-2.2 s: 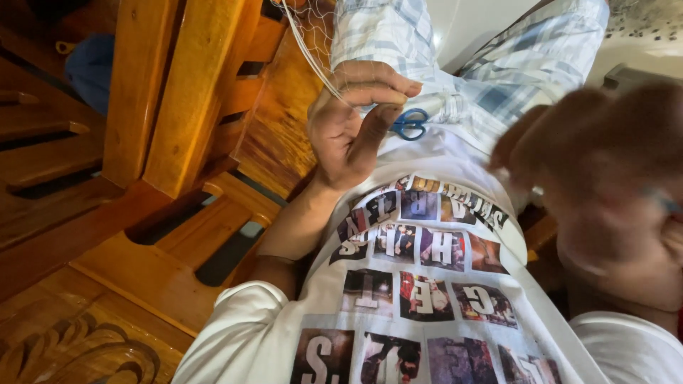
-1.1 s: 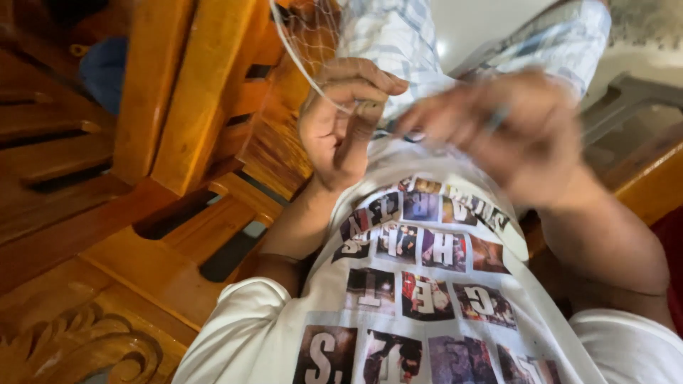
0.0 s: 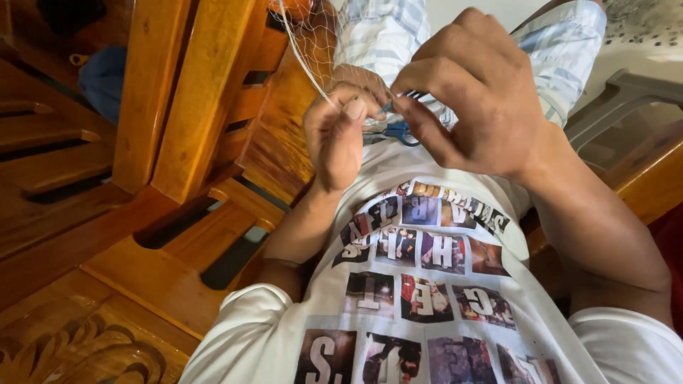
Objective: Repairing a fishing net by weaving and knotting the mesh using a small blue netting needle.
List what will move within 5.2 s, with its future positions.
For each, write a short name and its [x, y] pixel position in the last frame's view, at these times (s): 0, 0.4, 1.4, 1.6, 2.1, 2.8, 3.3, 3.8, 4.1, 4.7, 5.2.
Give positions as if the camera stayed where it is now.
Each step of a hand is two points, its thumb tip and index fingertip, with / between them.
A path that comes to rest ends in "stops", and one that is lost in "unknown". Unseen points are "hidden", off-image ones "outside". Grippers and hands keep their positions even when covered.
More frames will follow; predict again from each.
blue netting needle: [406, 98] [370, 162] [407, 238] [495, 150] [482, 35] [453, 52] [462, 44] [478, 74] [401, 79] [413, 116] [405, 107]
white fishing net: [313, 55] [308, 62] [295, 63] [290, 56] [323, 36] [316, 40] [309, 43] [308, 45] [308, 47] [317, 56] [311, 53]
left hand: [359, 110]/[370, 122] [362, 121]/[382, 126] [352, 105]/[351, 119] [346, 102]/[346, 104] [359, 82]/[357, 78] [383, 98]/[355, 96] [382, 96]/[362, 94] [384, 95]/[368, 93] [385, 98]/[368, 96] [397, 115]/[384, 99] [367, 99]/[388, 109]
right hand: [400, 94]/[403, 87] [361, 206]/[369, 213] [390, 205]/[364, 210] [446, 141]/[403, 143] [411, 71]/[416, 64] [402, 72]/[413, 82] [429, 58]/[430, 60] [444, 74]/[455, 57] [428, 61]/[423, 65] [384, 125]/[385, 84] [403, 201]/[385, 215]

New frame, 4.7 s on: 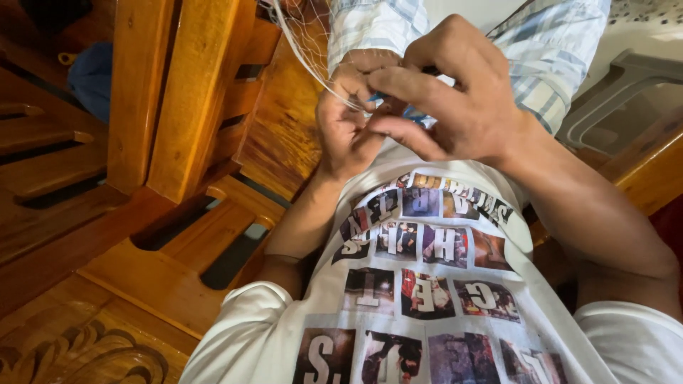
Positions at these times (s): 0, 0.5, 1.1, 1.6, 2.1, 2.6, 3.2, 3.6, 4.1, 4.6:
blue netting needle: [411, 110] [402, 100] [392, 89] [443, 94] [485, 98] [450, 162] [434, 173] [419, 159] [389, 73] [434, 71]
white fishing net: [308, 49] [302, 47] [305, 53] [308, 54] [307, 59] [305, 53] [287, 50] [293, 49] [312, 48] [294, 51]
left hand: [394, 109]/[380, 92] [362, 93]/[385, 103] [359, 89]/[388, 88] [378, 109]/[376, 112] [398, 111]/[375, 113] [405, 105]/[374, 104] [370, 86]/[344, 108] [377, 92]/[347, 100] [369, 77]/[370, 101] [345, 93]/[357, 102]
right hand: [381, 121]/[380, 77] [403, 198]/[385, 213] [405, 62]/[417, 81] [389, 136]/[382, 121] [474, 120]/[478, 82] [461, 164]/[434, 156] [427, 163]/[389, 156] [401, 183]/[386, 142] [398, 61]/[416, 69] [409, 60]/[415, 62]

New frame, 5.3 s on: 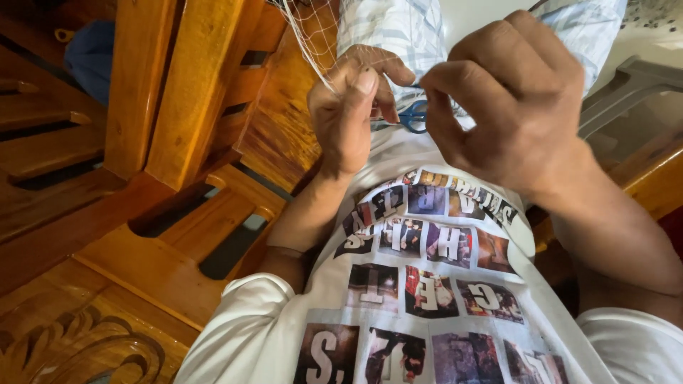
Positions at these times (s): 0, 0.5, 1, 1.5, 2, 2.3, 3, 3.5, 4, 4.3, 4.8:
blue netting needle: [418, 84] [423, 75] [396, 194] [458, 131] [445, 149] [464, 156] [482, 47] [476, 47] [483, 38] [485, 39] [505, 25]
white fishing net: [316, 41] [319, 31] [309, 33] [316, 51] [316, 48] [306, 46] [318, 33] [403, 43] [355, 41] [361, 39] [355, 36]
left hand: [370, 80]/[395, 85] [364, 69]/[384, 94] [367, 92]/[389, 125] [361, 97]/[403, 101] [366, 85]/[390, 100] [387, 94]/[360, 117] [397, 91]/[367, 80] [405, 63]/[405, 34] [390, 66]/[380, 56] [394, 75]/[384, 59] [386, 95]/[370, 70]
right hand: [442, 66]/[443, 84] [423, 63]/[419, 68] [382, 279]/[370, 304] [447, 115]/[441, 118] [431, 151]/[417, 134] [431, 149]/[409, 142] [432, 53]/[432, 51] [431, 51]/[433, 53] [439, 41]/[445, 46] [435, 41]/[443, 48] [471, 35]/[464, 36]

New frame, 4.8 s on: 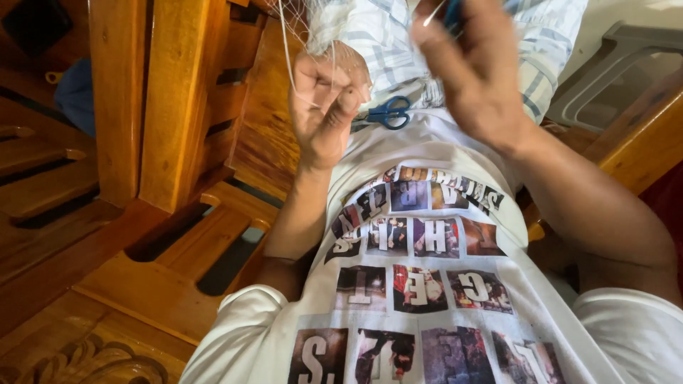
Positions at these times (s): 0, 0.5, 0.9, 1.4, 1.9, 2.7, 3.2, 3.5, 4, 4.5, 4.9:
blue netting needle: [452, 15] [382, 77] [366, 89] [353, 170] [360, 143] [374, 83] [371, 85] [371, 90] [377, 115] [382, 137] [385, 153]
white fishing net: [309, 45] [301, 48] [295, 56] [266, 64] [294, 65] [306, 58] [301, 60] [299, 57] [300, 55] [261, 67] [261, 67]
left hand: [351, 99]/[332, 76] [347, 111]/[337, 98] [345, 114]/[339, 102] [337, 132]/[336, 124] [383, 134]/[347, 93] [349, 110]/[346, 96] [375, 110]/[356, 88] [350, 101]/[355, 93] [349, 99]/[348, 92] [325, 117]/[326, 105] [323, 112]/[319, 99]
right hand: [421, 29]/[416, 31] [392, 71]/[398, 60] [392, 72]/[393, 73] [328, 252]/[343, 231] [284, 331]/[280, 331] [406, 49]/[399, 70] [398, 56]/[394, 74] [393, 63]/[391, 80] [369, 120]/[369, 131] [345, 291]/[354, 309] [374, 133]/[377, 101]

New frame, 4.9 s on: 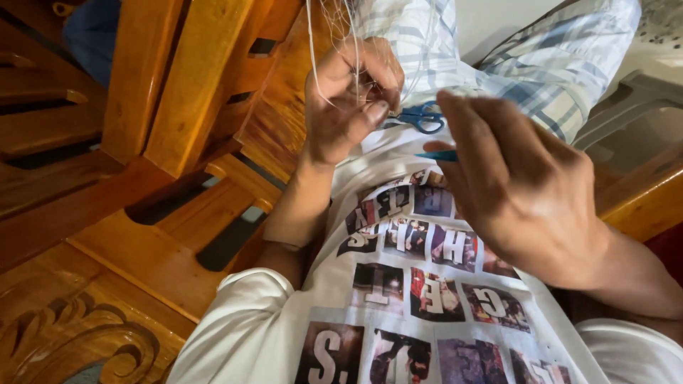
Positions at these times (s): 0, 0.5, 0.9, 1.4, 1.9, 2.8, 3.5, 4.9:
blue netting needle: [440, 156] [422, 179] [388, 194] [417, 158] [420, 158] [435, 84] [397, 133] [414, 151]
white fishing net: [335, 43] [333, 48] [339, 49] [339, 39] [313, 43] [323, 33] [325, 55] [335, 24]
left hand: [386, 103]/[386, 88] [384, 105]/[387, 91] [393, 122]/[387, 112] [394, 85]/[385, 79] [383, 106]/[363, 92] [374, 104]/[365, 79] [365, 144]/[402, 128] [394, 167]/[384, 29]
right hand: [431, 134]/[445, 102] [436, 145]/[423, 149] [428, 169]/[394, 157] [409, 146]/[386, 141] [410, 186]/[386, 156] [421, 85]/[423, 67] [422, 131]/[423, 129] [428, 147]/[420, 136]

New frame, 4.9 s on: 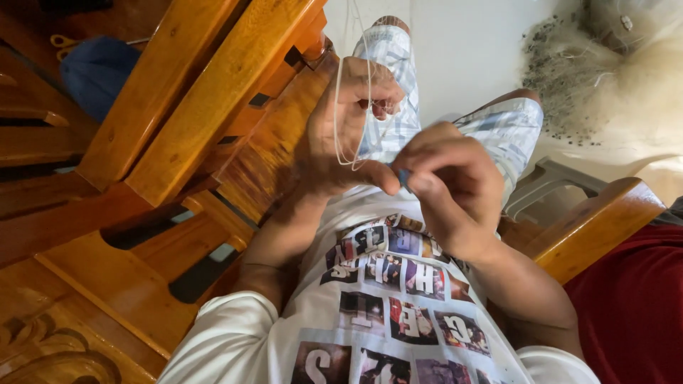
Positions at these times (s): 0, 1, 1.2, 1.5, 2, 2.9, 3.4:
blue netting needle: [406, 179] [459, 190] [562, 268] [509, 179] [478, 130] [490, 121] [482, 119]
white fishing net: [357, 85] [366, 115] [379, 135] [394, 143] [397, 134] [398, 114] [393, 115]
left hand: [390, 190]/[390, 93] [392, 159]/[388, 147] [406, 163]/[402, 153] [418, 171]/[413, 162] [411, 162]/[411, 152] [411, 146]/[413, 139] [411, 148]/[411, 143]
right hand: [416, 177]/[411, 168] [480, 232]/[482, 222] [563, 227]/[542, 177] [470, 183]/[475, 170] [437, 153]/[430, 136] [451, 127]/[443, 127] [444, 127]/[437, 128]

